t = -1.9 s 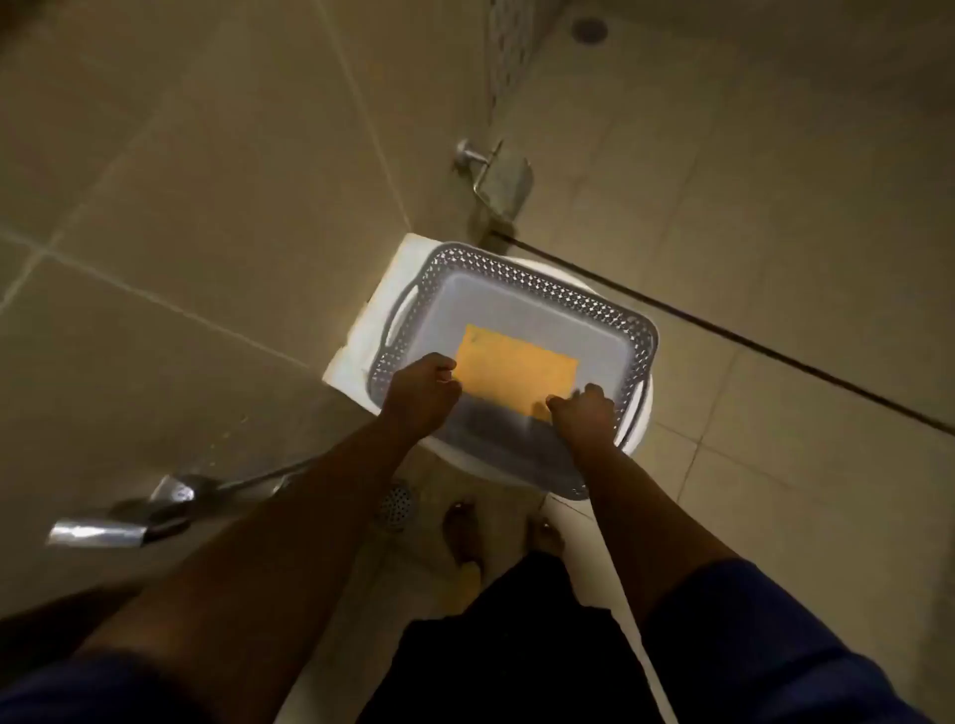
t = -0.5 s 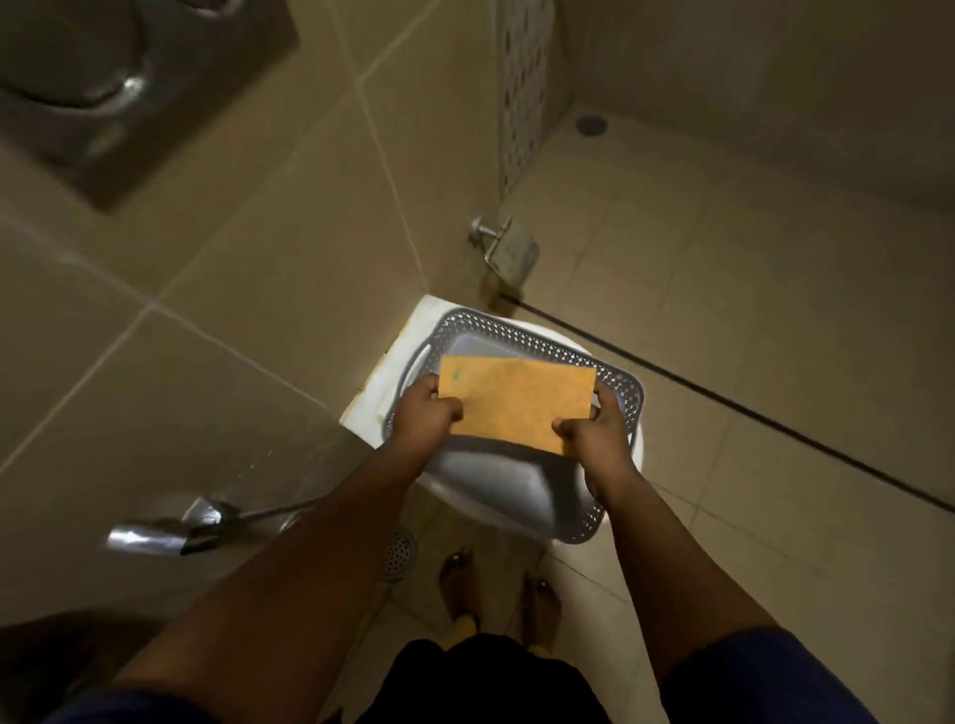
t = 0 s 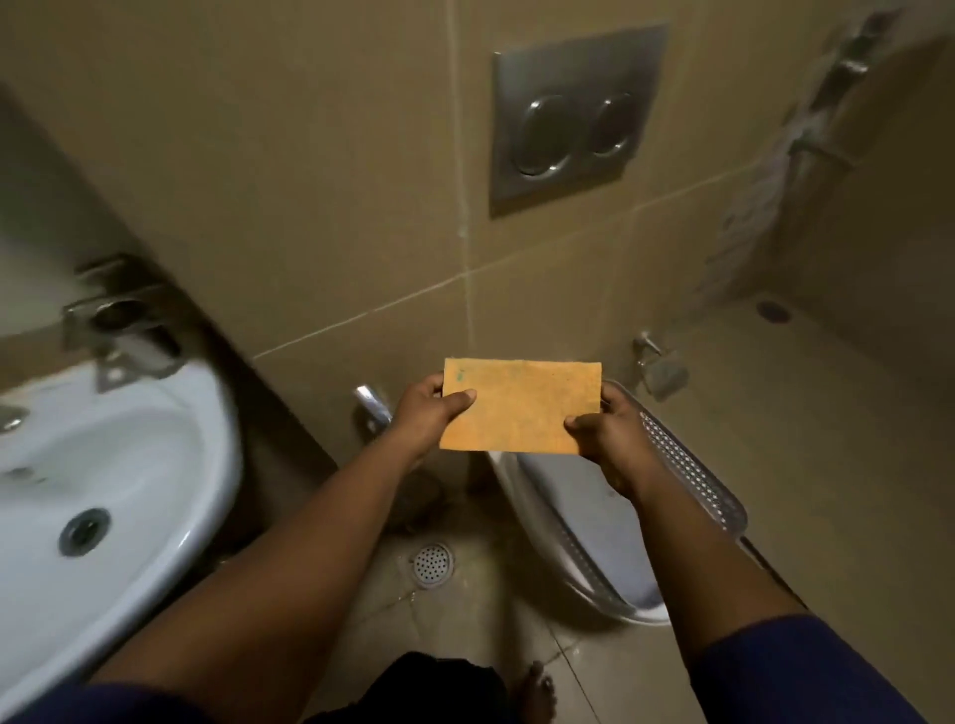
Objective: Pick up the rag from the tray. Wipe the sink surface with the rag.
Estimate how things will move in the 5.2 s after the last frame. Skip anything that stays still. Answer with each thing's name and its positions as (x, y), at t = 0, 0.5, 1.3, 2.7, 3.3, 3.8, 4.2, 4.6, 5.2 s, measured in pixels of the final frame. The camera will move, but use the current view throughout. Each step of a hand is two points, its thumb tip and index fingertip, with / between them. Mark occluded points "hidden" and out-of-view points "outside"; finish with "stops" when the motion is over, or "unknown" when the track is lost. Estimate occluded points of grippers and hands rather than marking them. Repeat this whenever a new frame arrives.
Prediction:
orange rag: (522, 405) (50, 506) outside outside outside outside outside outside outside
left hand: (477, 395)/(477, 384) outside outside outside outside outside outside outside outside
right hand: (574, 424)/(576, 387) (148, 484)/(123, 447) outside outside outside outside outside outside outside

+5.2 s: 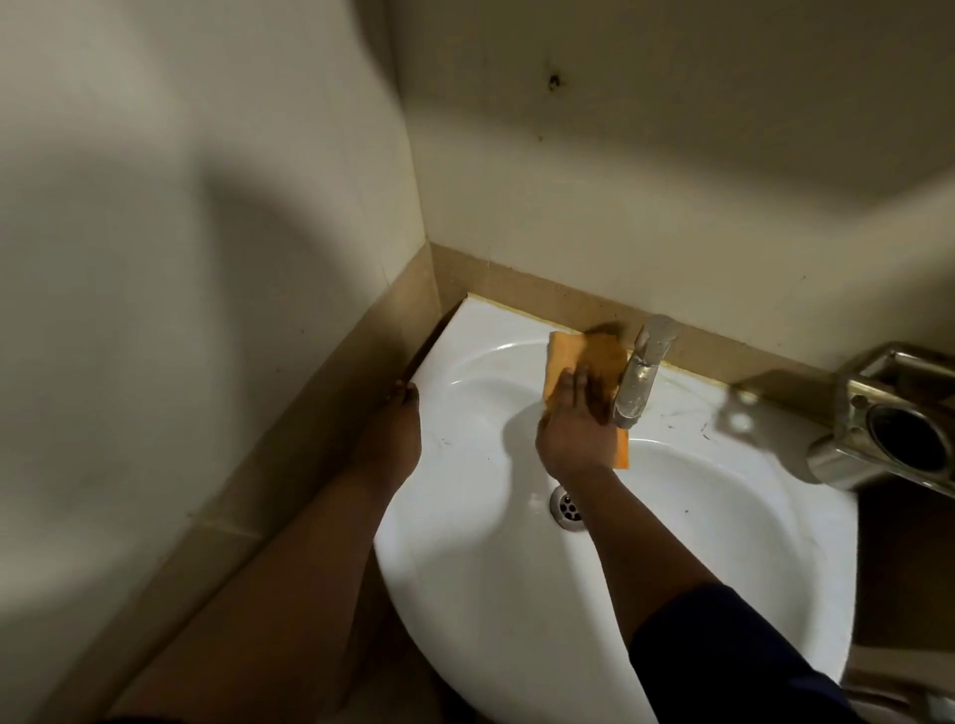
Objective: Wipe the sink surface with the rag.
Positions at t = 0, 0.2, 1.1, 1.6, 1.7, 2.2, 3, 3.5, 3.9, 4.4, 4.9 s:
orange rag: (586, 394) (577, 385) (449, 398) (413, 477) (422, 484) (423, 510) (409, 519) (429, 591) (453, 624) (525, 691) (589, 722)
left hand: (410, 418)/(406, 368) (406, 416)/(406, 369) (384, 450)/(385, 416) (374, 452)/(378, 435) (377, 441)/(381, 432) (384, 429)/(386, 427) (371, 454)/(382, 417) (381, 477)/(394, 435) (391, 495)/(394, 462) (409, 527)/(417, 475) (422, 554)/(427, 496)
right hand: (548, 407)/(576, 365) (515, 392)/(561, 353) (422, 445)/(416, 382) (413, 526)/(391, 475) (397, 497)/(398, 445) (406, 536)/(402, 480) (413, 573)/(383, 547) (396, 614)/(404, 555) (456, 667)/(431, 649) (444, 654)/(444, 649) outside/(559, 684)

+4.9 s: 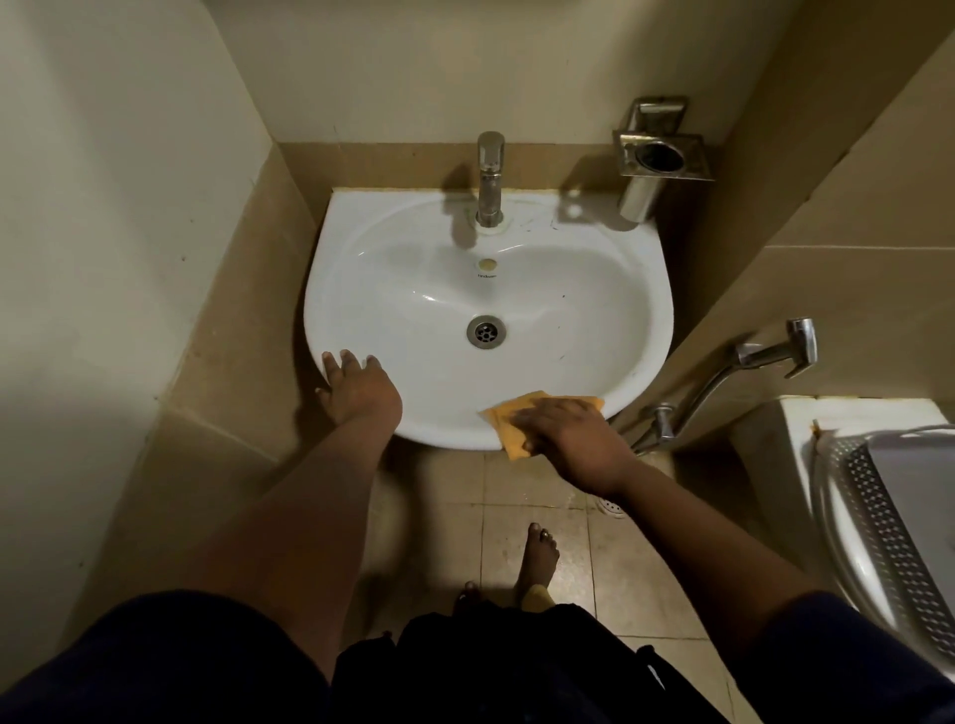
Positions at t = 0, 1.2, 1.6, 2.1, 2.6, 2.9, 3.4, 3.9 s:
orange rag: (537, 421) (626, 372) (655, 323) (651, 353) (631, 285) (641, 305) (625, 255) (634, 269)
left hand: (379, 388)/(365, 349) (496, 400)/(461, 374) (503, 394)/(459, 377) (508, 374)/(466, 360) (518, 377)/(474, 360) (518, 376)/(470, 357) (487, 368)/(448, 348) (455, 356)/(416, 341)
right hand: (529, 438)/(511, 413) (590, 415)/(574, 404) (642, 349)/(623, 340) (628, 374)/(606, 374) (621, 305)/(609, 297) (625, 319)/(618, 316) (627, 270)/(612, 256) (635, 299)/(619, 262)

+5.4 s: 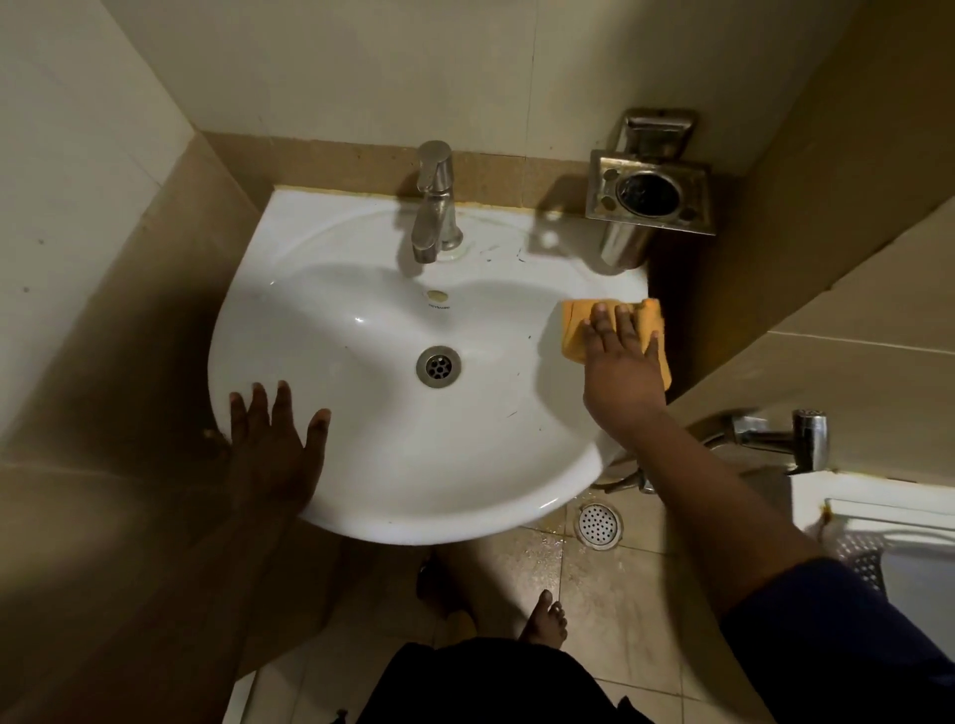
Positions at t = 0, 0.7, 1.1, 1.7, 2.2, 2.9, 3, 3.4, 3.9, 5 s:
orange rag: (615, 336) (566, 437) (558, 407) (540, 341) (534, 402) (553, 391) (552, 397) (513, 338) (581, 383) (339, 409)
left hand: (322, 411)/(279, 379) (472, 451)/(445, 410) (461, 450)/(431, 412) (464, 451)/(437, 414) (489, 448)/(458, 410) (517, 439)/(486, 405) (516, 439)/(484, 405) (519, 442)/(489, 400) (490, 445)/(461, 406) (281, 385)/(268, 357)
right hand: (595, 359)/(590, 312) (521, 459)/(526, 469) (519, 442)/(516, 440) (524, 367)/(528, 376) (524, 423)/(514, 424) (537, 427)/(539, 428) (539, 433)/(537, 436) (519, 366)/(516, 352) (567, 416)/(562, 414) (308, 400)/(314, 392)

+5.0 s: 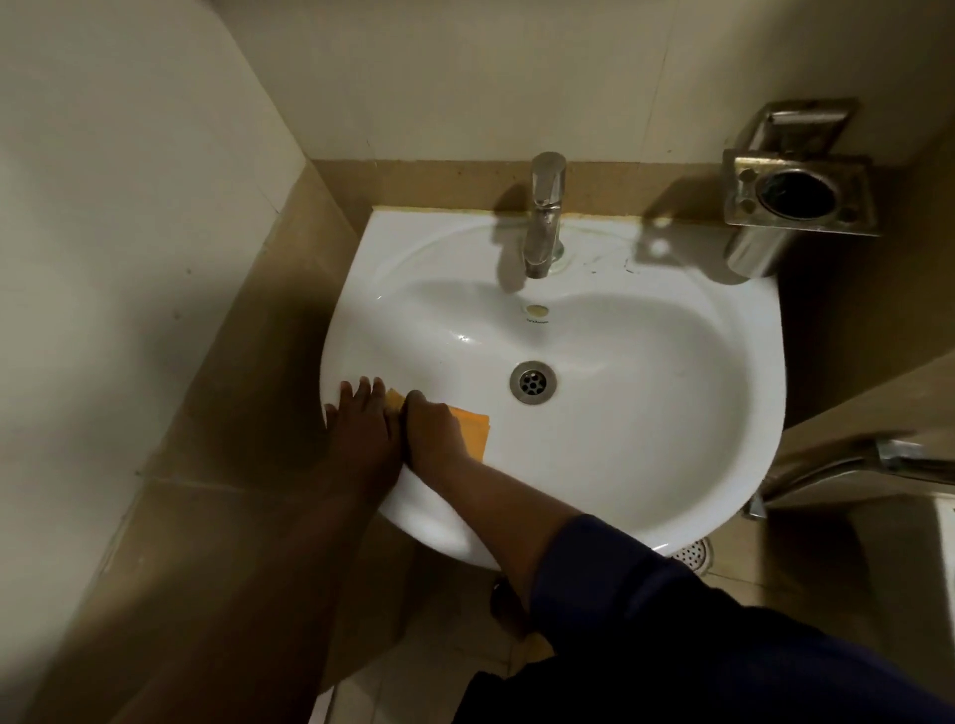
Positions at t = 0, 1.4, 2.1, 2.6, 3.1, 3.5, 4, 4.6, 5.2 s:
orange rag: (442, 427) (411, 397) (419, 275) (490, 235) (514, 275) (620, 283) (627, 273) (618, 270) (654, 291)
right hand: (414, 418)/(417, 410) (384, 402)/(381, 391) (398, 287)/(401, 265) (481, 245)/(482, 239) (493, 280)/(490, 272) (603, 290)/(599, 270) (592, 261)/(590, 244) (571, 256)/(579, 235) (615, 272)/(621, 241)

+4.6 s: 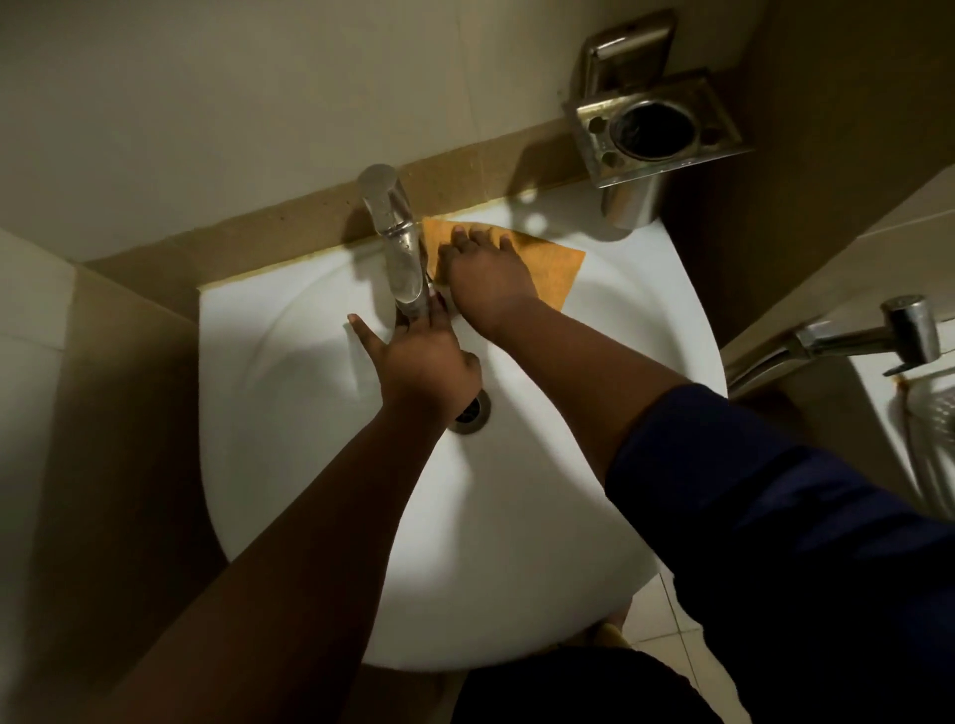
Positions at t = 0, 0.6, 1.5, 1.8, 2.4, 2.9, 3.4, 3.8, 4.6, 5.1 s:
orange rag: (503, 263) (548, 273) (577, 237) (563, 273) (591, 236) (630, 250) (642, 258) (670, 301) (691, 399) (690, 433)
left hand: (459, 352)/(430, 292) (464, 352)/(432, 286) (451, 369)/(422, 306) (456, 368)/(424, 305) (451, 371)/(424, 307) (455, 370)/(424, 307) (457, 361)/(426, 295) (466, 356)/(432, 286) (452, 440)/(403, 386) (555, 539)/(495, 480)
right hand: (448, 267)/(448, 239) (500, 268)/(494, 231) (563, 242)/(549, 232) (514, 277)/(499, 231) (573, 238)/(561, 241) (601, 265)/(601, 261) (609, 242)/(630, 228) (653, 332)/(674, 257) (659, 439)/(686, 367) (675, 473)/(676, 401)

